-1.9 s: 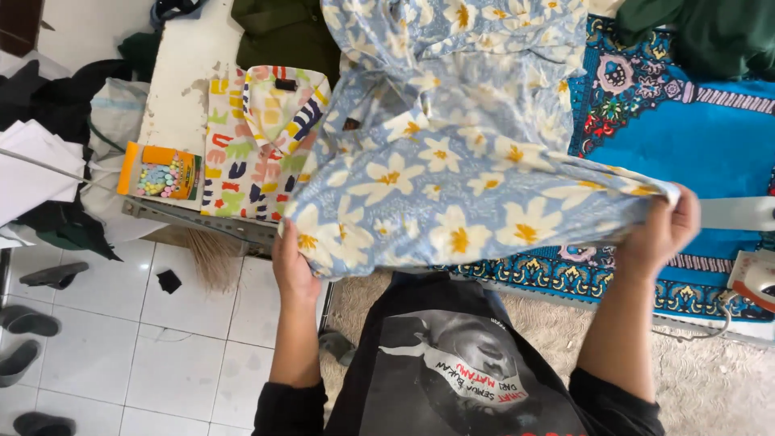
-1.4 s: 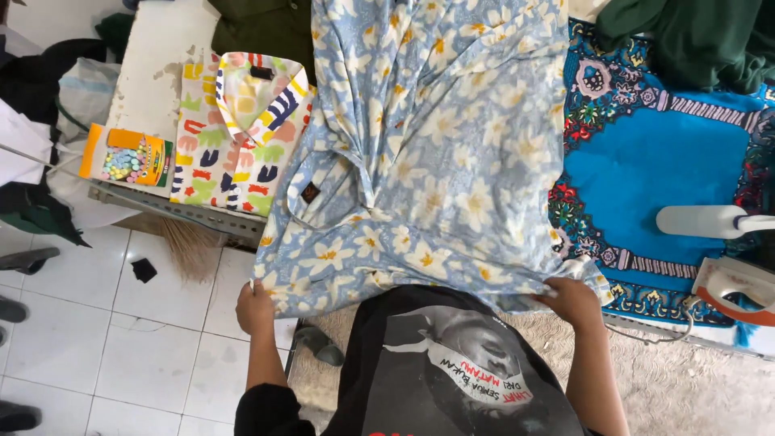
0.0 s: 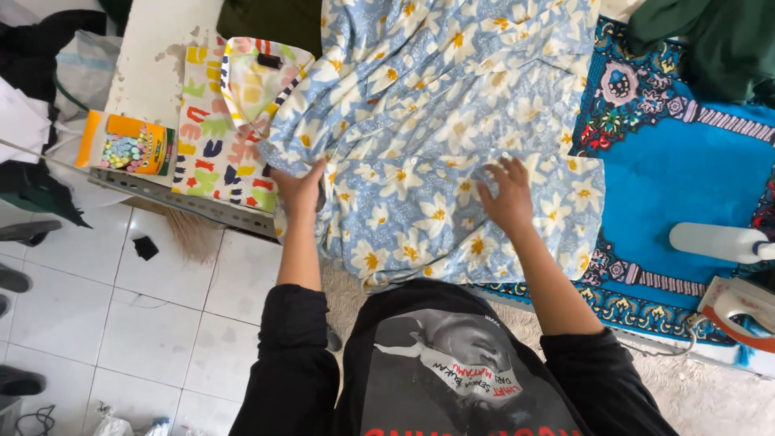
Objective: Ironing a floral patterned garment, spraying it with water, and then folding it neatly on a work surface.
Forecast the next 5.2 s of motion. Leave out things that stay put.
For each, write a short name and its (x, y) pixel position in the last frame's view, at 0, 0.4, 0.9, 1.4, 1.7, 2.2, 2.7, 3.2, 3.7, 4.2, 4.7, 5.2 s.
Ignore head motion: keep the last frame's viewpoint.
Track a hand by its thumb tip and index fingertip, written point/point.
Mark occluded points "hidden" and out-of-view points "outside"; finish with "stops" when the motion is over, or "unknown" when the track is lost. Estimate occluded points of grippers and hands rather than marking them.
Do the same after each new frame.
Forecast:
light blue floral shirt: (442, 143) (442, 131) (441, 135) (446, 136) (449, 135) (461, 164) (480, 173) (471, 174) (469, 174) (468, 180) (475, 177) (482, 175)
left hand: (325, 162)/(277, 168) (296, 174)/(254, 169) (353, 180)/(354, 178) (362, 181)/(359, 178) (387, 201)/(381, 199) (446, 270)/(435, 270) (471, 277)/(457, 258) (455, 282)/(451, 268) (447, 278)/(449, 265) (457, 278)/(454, 268) (459, 271)/(454, 260) (459, 276)/(459, 267)
right hand: (481, 184)/(488, 165) (386, 149)/(372, 132) (364, 162)/(367, 164) (377, 172)/(377, 170) (389, 193)/(388, 187) (445, 271)/(445, 264) (469, 281)/(469, 271) (453, 283)/(456, 269) (449, 278)/(452, 266) (464, 269)/(460, 268) (468, 266)/(464, 265) (462, 269)/(461, 267)

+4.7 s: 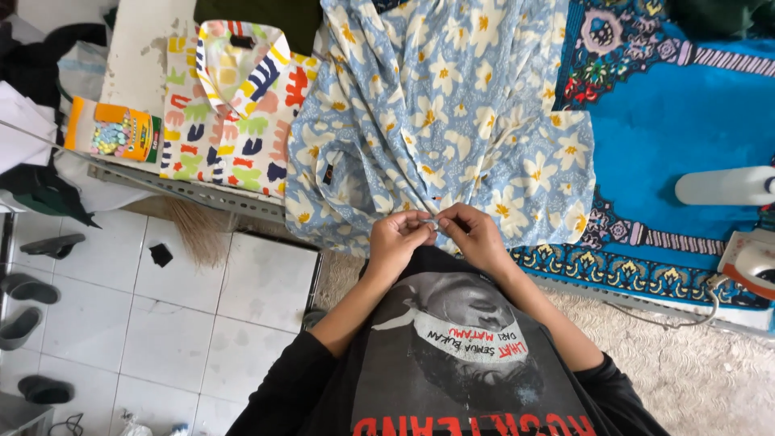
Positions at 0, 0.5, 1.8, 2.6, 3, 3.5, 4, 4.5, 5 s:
left hand: (431, 225)/(427, 215) (430, 229)/(431, 221) (376, 211)/(375, 216) (368, 201)/(367, 194) (385, 207)/(375, 200) (394, 201)/(395, 205) (413, 198)/(418, 192) (423, 206)/(430, 196) (424, 209)/(430, 202)
right hand: (440, 219)/(436, 218) (435, 223)/(433, 221) (452, 204)/(448, 200) (399, 201)/(399, 182) (406, 201)/(403, 197) (421, 206)/(415, 203) (439, 206)/(434, 202) (437, 206)/(436, 208) (434, 210)/(434, 212)

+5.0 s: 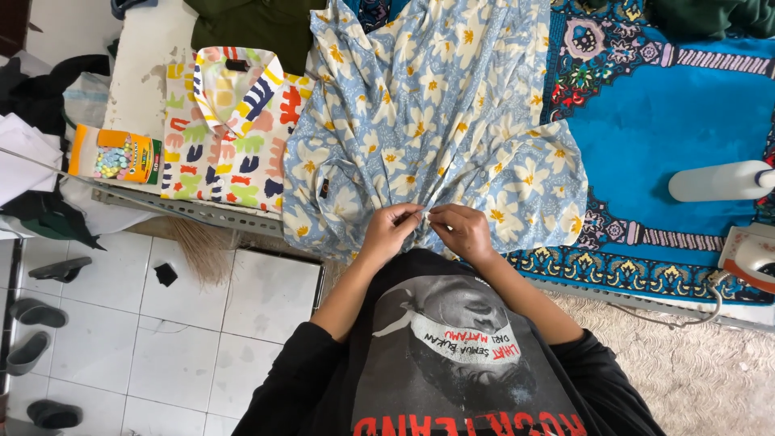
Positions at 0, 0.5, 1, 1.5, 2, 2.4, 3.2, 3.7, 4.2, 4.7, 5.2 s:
left hand: (419, 218)/(425, 211) (423, 226)/(427, 214) (426, 228)/(423, 220) (421, 222)/(422, 219) (427, 227)/(431, 212) (401, 232)/(406, 208) (413, 216)/(407, 207) (410, 217)/(412, 210) (405, 234)/(406, 214) (409, 221)/(408, 217) (409, 224)/(410, 216)
right hand: (429, 219)/(429, 220) (429, 220)/(429, 222) (429, 221)/(434, 226) (430, 220)/(431, 223) (435, 218)/(434, 224) (469, 198)/(462, 201) (428, 228)/(422, 214) (427, 227)/(428, 224) (430, 227)/(433, 230) (415, 235)/(417, 233) (423, 227)/(421, 229)

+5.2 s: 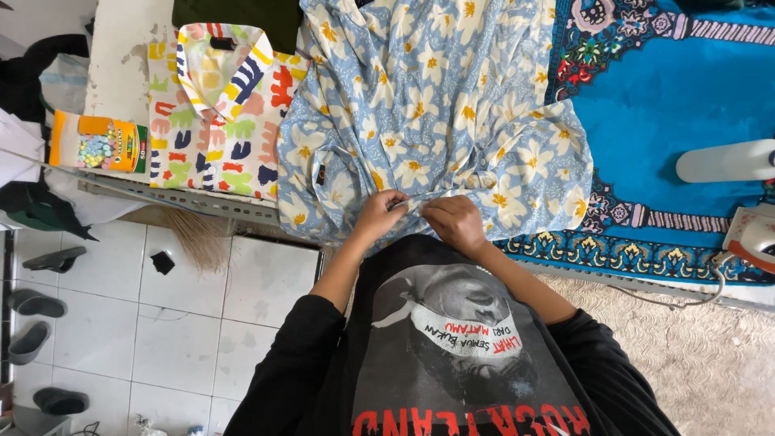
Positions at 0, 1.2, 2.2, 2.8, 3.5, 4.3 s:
left hand: (407, 208)/(409, 200) (419, 226)/(418, 219) (386, 226)/(394, 209) (351, 240)/(335, 208) (425, 170)/(423, 166) (435, 166)/(436, 161)
right hand: (423, 211)/(421, 214) (414, 226)/(416, 214) (428, 211)/(437, 202) (440, 193)/(435, 187) (434, 176)/(434, 179) (443, 174)/(444, 179)

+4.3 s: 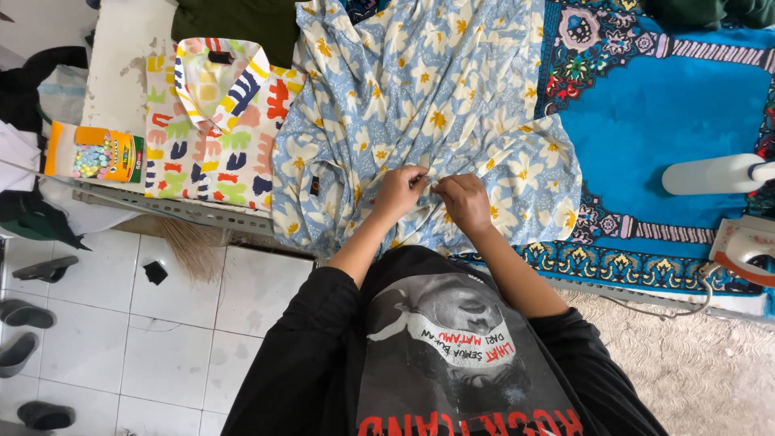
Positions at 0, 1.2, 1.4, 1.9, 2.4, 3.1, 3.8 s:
left hand: (427, 177)/(429, 172) (432, 185)/(436, 177) (433, 188)/(437, 180) (429, 195)/(438, 191) (428, 197)/(430, 189) (424, 201)/(429, 185) (426, 194)/(428, 188)

